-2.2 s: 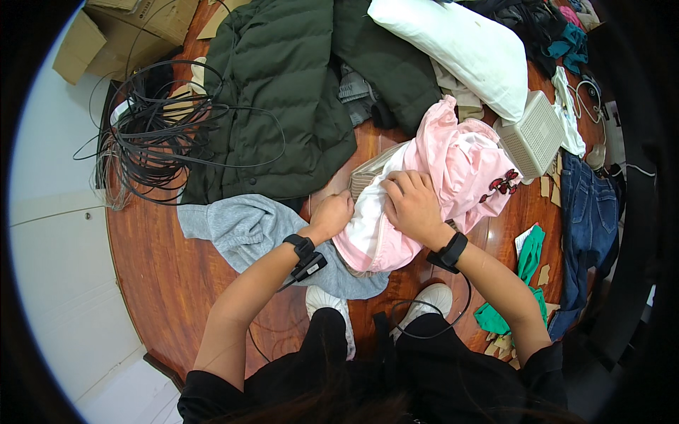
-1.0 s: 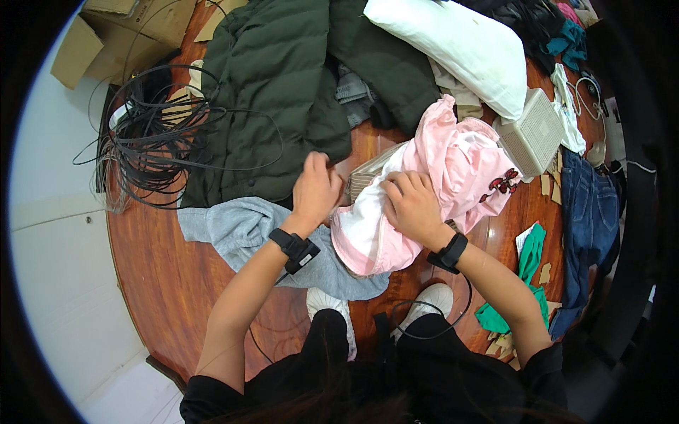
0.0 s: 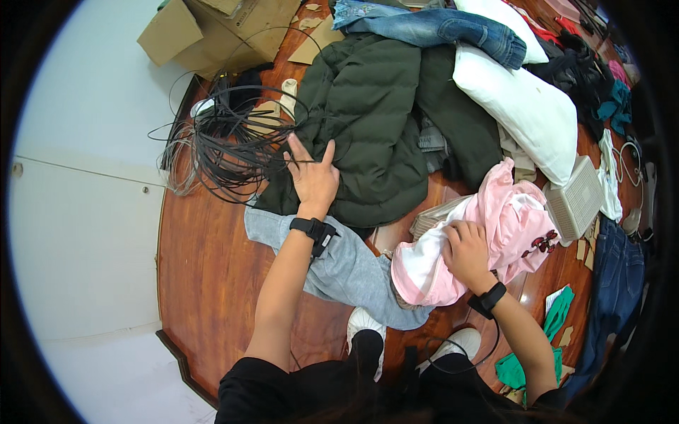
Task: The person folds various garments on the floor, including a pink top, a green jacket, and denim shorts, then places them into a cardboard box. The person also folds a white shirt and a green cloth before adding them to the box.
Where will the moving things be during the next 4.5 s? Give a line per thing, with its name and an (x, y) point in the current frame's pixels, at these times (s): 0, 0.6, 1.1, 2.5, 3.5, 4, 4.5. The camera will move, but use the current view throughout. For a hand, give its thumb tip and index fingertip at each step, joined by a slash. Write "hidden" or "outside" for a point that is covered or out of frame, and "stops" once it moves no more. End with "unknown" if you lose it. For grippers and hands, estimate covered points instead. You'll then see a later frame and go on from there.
bundle of black cables: (231, 143) (172, 186) (190, 213) (180, 218) stops
dark green puffer jacket: (377, 125) (377, 125) (377, 125) (377, 125) (390, 146) (404, 181) (395, 193)
left hand: (331, 164)/(331, 139) (200, 232)/(190, 222) (246, 263)/(232, 242) (214, 272)/(202, 268) (408, 221)/(408, 212) (451, 299)/(458, 280) (345, 130)/(316, 123)
right hand: (448, 244)/(448, 229) (450, 244)/(449, 230) (451, 244)/(450, 230) (453, 244)/(451, 230) (466, 225)/(473, 196) (447, 235)/(454, 189) (446, 225)/(453, 215)

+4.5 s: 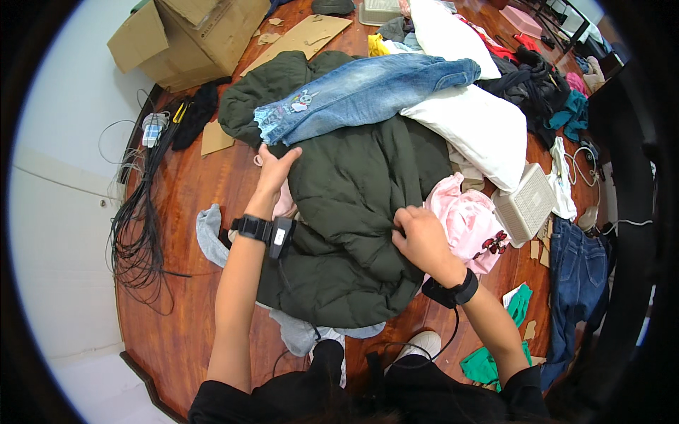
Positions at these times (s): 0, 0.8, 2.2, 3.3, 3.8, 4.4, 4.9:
dark green puffer jacket: (345, 207) (339, 224) hidden (386, 168) (377, 175) (383, 183) (387, 183)
left hand: (297, 146)/(269, 138) (301, 174)/(289, 164) unknown
right hand: (396, 234)/(402, 224) (401, 216)/(381, 194) unknown

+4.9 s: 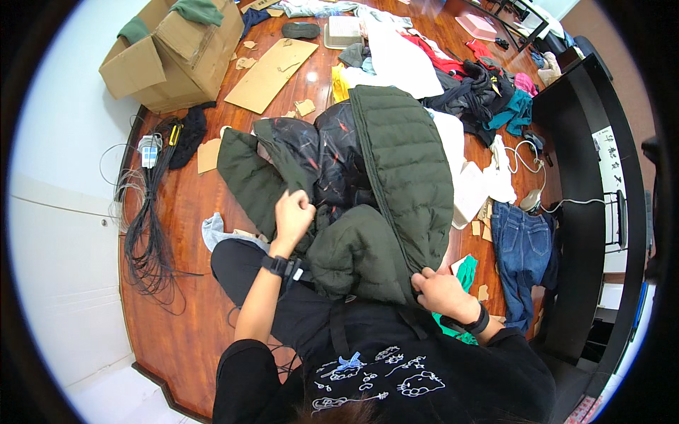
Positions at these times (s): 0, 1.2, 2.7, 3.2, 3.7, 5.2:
dark green puffer jacket: (350, 193) (349, 203) (349, 194) (340, 192) (335, 181) (370, 193)
left hand: (307, 207)/(301, 210) (297, 202)/(270, 197) (340, 223)/(335, 218) (263, 187)/(262, 184) (263, 160)/(248, 149) (340, 211)/(338, 195)
right hand: (422, 293)/(419, 285) (369, 267)/(363, 250) (356, 117)/(353, 100) (348, 115)/(348, 92) (348, 111)/(349, 104) (360, 212)/(359, 207)

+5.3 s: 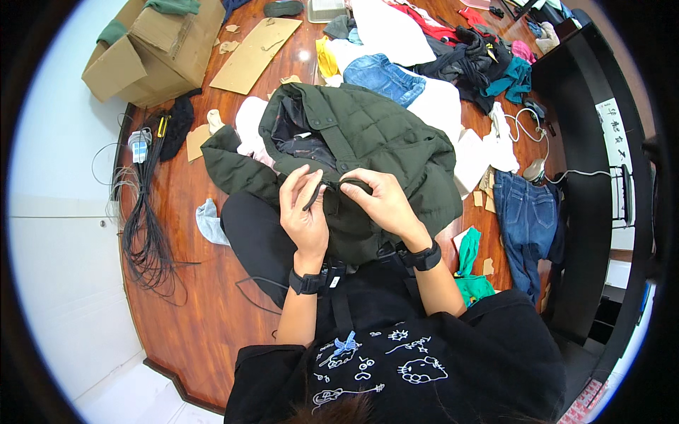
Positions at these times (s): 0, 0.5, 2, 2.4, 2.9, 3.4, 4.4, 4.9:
dark green puffer jacket: (355, 162) (358, 165) (352, 170) (351, 170) (348, 169) (345, 172) (332, 175) (329, 175)
left hand: (322, 185)/(319, 169) (317, 192)/(317, 182) (334, 203)/(340, 191) (338, 205)/(342, 196) (338, 202)/(336, 190) (335, 193)/(335, 188) (314, 156)/(310, 149) (314, 153)/(305, 146)
right hand: (345, 187)/(344, 180) (342, 193)/(343, 185) (349, 208)/(352, 205) (352, 204)/(352, 205) (346, 184)/(347, 183) (335, 168)/(336, 164) (297, 126)/(302, 119) (307, 123)/(309, 115)

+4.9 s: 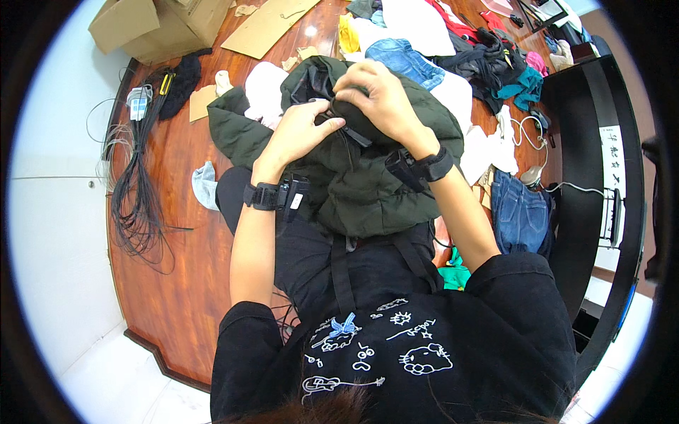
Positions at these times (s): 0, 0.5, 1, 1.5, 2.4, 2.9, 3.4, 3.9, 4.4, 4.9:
dark green puffer jacket: (355, 146) (367, 144) (369, 144) (374, 141) (361, 141) (351, 149) (353, 164) (365, 166) (361, 164) (361, 159)
left hand: (341, 122)/(331, 114) (339, 126)/(333, 125) (331, 127)/(319, 140) (307, 101)/(300, 117) (254, 67)/(248, 70) (396, 253)/(391, 246) (393, 215)/(396, 218) (341, 108)/(338, 123) (325, 71)/(321, 85) (320, 70)/(313, 87)
right hand: (344, 91)/(345, 83) (337, 145)/(349, 143) (340, 144)/(339, 158) (344, 148)/(345, 150) (361, 132)/(369, 133) (364, 142)/(372, 144) (368, 162)/(367, 168) (359, 147)/(361, 156) (349, 122)/(346, 127) (342, 122)/(339, 130)

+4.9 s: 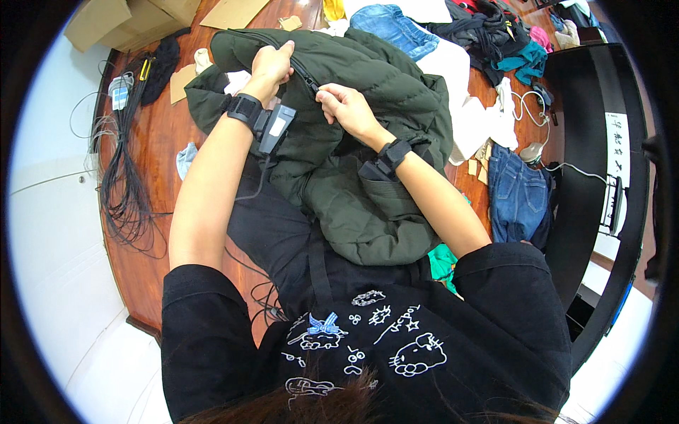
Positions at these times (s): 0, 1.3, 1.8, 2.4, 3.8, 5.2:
left hand: (295, 41)/(288, 59) (293, 88)/(290, 97) (264, 75)/(268, 94) (325, 108)/(314, 125) (309, 121)/(295, 107) (293, 115)/(278, 115)
right hand: (319, 95)/(317, 102) (321, 111)/(319, 114) (349, 149)/(344, 156) (343, 143)/(342, 151) (338, 68)/(332, 88) (303, 249)/(309, 214)

